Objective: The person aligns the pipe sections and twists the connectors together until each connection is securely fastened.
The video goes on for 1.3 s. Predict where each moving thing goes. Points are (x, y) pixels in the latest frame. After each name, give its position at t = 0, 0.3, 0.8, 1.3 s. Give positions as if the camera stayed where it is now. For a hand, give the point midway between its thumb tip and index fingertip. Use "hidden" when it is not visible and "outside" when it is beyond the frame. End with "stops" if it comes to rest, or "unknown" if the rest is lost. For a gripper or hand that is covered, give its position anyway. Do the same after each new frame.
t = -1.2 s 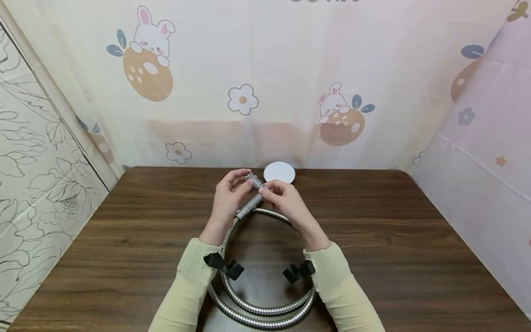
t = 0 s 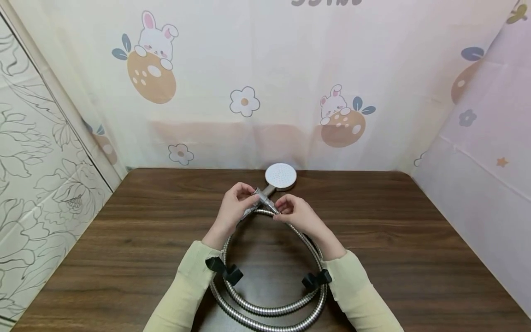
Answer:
metal shower hose with chrome end connector: (266, 200) (268, 205) (267, 211) (270, 217)
left hand: (265, 194) (264, 200) (264, 207) (265, 211)
right hand: (282, 213) (286, 217) (289, 222) (291, 227)

